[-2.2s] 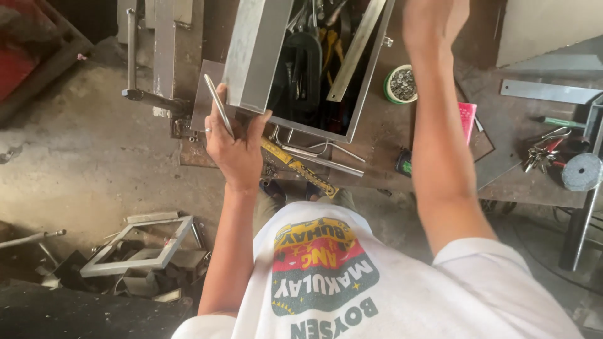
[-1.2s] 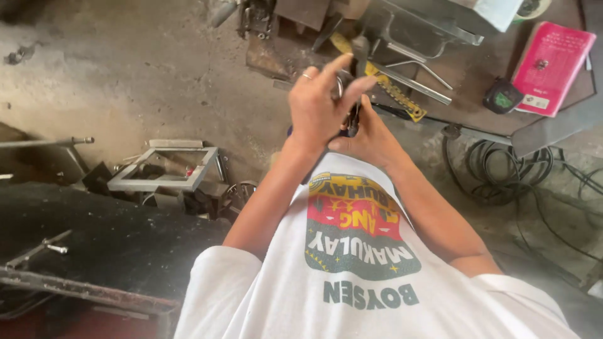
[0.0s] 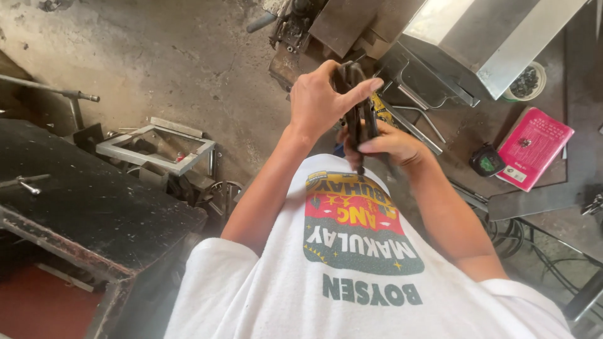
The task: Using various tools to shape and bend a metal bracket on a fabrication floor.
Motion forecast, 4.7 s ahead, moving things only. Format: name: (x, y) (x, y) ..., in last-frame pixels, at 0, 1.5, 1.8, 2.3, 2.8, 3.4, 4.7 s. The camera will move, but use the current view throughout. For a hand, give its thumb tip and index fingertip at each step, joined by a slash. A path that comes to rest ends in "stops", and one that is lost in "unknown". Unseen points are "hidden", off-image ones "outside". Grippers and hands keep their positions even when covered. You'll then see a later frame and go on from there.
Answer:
bent steel rod bracket: (347, 68) (334, 53) (337, 53) (330, 49) (348, 34) (349, 21) (339, 66)
black locking pliers: (358, 113) (349, 115) (349, 113) (341, 107) (355, 89) (347, 68) (318, 102)
yellow-handled hammer: (382, 108) (382, 108) (382, 108) (382, 108) (382, 108) (382, 108) (377, 92)
left hand: (377, 86)/(341, 79) (315, 39)/(323, 41) (318, 43)/(321, 38) (300, 40)/(305, 34) (324, 76)/(313, 56) (360, 145)/(335, 109) (328, 124)/(322, 136)
right hand: (363, 151)/(344, 140) (349, 148)/(347, 132) (350, 142)/(348, 117) (344, 140)/(345, 119) (348, 119)/(352, 108) (317, 94)/(324, 84) (385, 124)/(397, 112)

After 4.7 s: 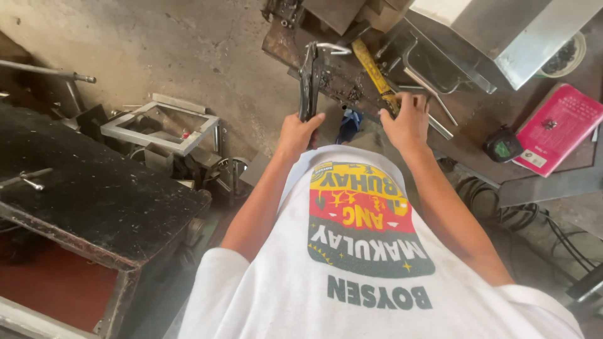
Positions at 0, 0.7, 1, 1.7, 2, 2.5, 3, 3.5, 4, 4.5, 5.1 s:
bent steel rod bracket: (330, 47) (339, 28) (335, 23) (338, 30) (332, 42) (260, 2) outside outside outside outside outside
black locking pliers: (308, 89) (328, 73) (328, 73) (335, 74) (327, 90) (251, 51) outside outside outside outside outside
yellow-handled hammer: (375, 73) (382, 94) (361, 77) (398, 57) (451, 45) (345, 3) outside stops
left hand: (319, 114)/(313, 126) (343, 98)/(341, 109) (345, 93)/(345, 105) (354, 92)/(355, 102) (343, 106)/(342, 120) (265, 82)/(264, 94) outside outside outside outside outside
right hand: (383, 110)/(397, 96) (383, 139)/(395, 147) (362, 126)/(360, 132) (393, 103)/(392, 106) (420, 103)/(415, 108) (335, 64)/(348, 56) outside outside outside outside outside

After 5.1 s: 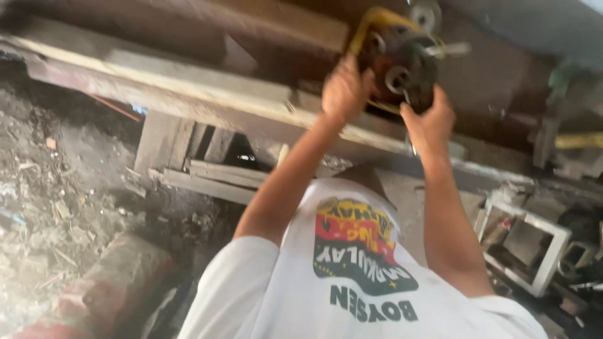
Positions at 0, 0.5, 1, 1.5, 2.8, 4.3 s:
bent steel rod bracket: (448, 50) (466, 37) stops
black locking pliers: (421, 80) (407, 28) stops
yellow tub of grinding discs: (394, 61) (431, 70) stops
long rusty steel rail: (245, 19) (245, 19) (183, 31) (173, 29) (220, 18) outside
left hand: (373, 70)/(355, 58) (302, 46)/(287, 12) outside unknown
right hand: (406, 104)/(432, 84) (351, 57)/(372, 19) (301, 37)/(306, 6) (308, 30)/(311, 4) (315, 39)/(322, 14) outside

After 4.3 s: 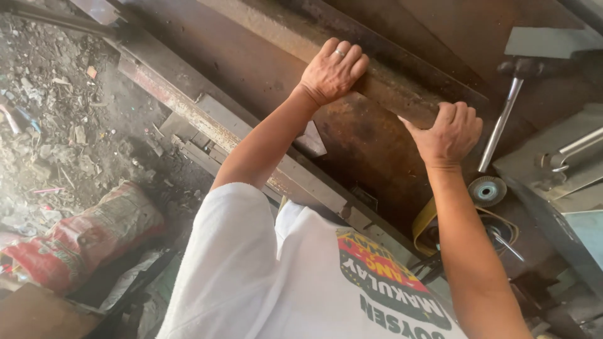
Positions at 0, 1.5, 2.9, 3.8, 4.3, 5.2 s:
bent steel rod bracket: (508, 247) (508, 247) (508, 247) (507, 245) (507, 244) (455, 177)
black locking pliers: (490, 240) (490, 240) (490, 240) (490, 240) (473, 277) (431, 232)
yellow-handled hammer: outside outside outside outside outside (550, 303)
long rusty steel rail: (316, 52) (292, 70) (299, 54) (305, 66) stops
left hand: (359, 76)/(363, 54) (331, 117)/(341, 72) (334, 26)/(315, 50) (359, 139)/(354, 129) (446, 276)/(437, 263) (438, 227)/(428, 214)
right hand: (404, 116)/(440, 112) (439, 116)/(443, 132) (465, 105)/(456, 118) (491, 229)/(487, 224) (423, 254)/(439, 262) (560, 325)/(575, 321)

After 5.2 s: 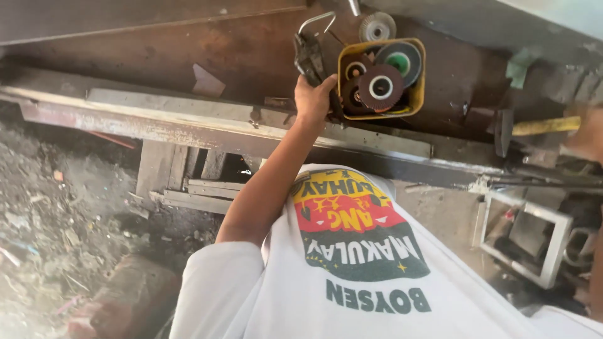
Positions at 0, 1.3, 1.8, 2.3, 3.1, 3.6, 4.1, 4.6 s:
bent steel rod bracket: (318, 20) (305, 8) (308, 11) (307, 13) (302, 13) (298, 14) (297, 17) (317, 23)
black locking pliers: (311, 66) (312, 47) (321, 44) (323, 44) (318, 46) (322, 42) (321, 40) (336, 49)
yellow-handled hammer: (546, 126) (558, 78) (437, 96) (418, 86) (358, 43) (347, 26) (338, 24) (355, 31)
left hand: (335, 74)/(324, 72) (331, 55)/(325, 57) (338, 57)/(333, 60) (337, 59)/(336, 62) (337, 48)/(345, 62) (337, 43)/(345, 53) (337, 43)/(341, 48) (343, 51)/(343, 54)
right hand: (557, 131)/(566, 117) (555, 107)/(566, 103) (433, 112)/(447, 103) (417, 106)/(430, 99) (361, 73)/(366, 73) (346, 55)/(357, 59) (340, 51)/(352, 55) (351, 51)/(365, 56)

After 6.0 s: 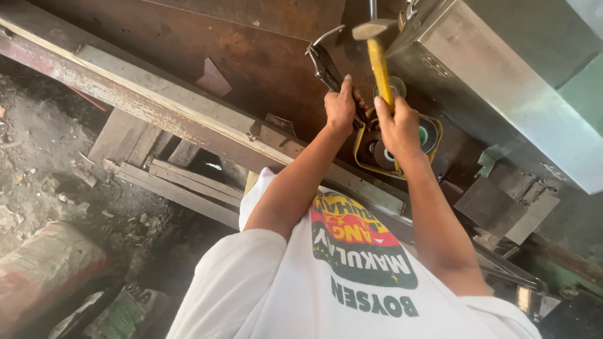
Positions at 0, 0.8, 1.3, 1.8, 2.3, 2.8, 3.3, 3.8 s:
bent steel rod bracket: (326, 36) (324, 45) (334, 41) (334, 47) (323, 47) (322, 53) (332, 36) (330, 40)
yellow-handled hammer: (380, 71) (357, 66) (384, 42) (392, 70) (361, 69) (357, 75) (377, 58) (555, 37)
left hand: (349, 76)/(356, 94) (355, 76)/(359, 85) (359, 77)/(361, 88) (358, 79)/(360, 93) (357, 74)/(359, 85) (363, 77)/(363, 87) (357, 73)/(363, 88) (354, 74)/(357, 89)
right hand: (378, 100)/(385, 109) (359, 90)/(374, 97) (386, 73)/(394, 78) (385, 92)/(393, 97) (366, 87)/(382, 91) (376, 96)/(390, 98) (374, 85)/(385, 88) (496, 55)/(472, 58)

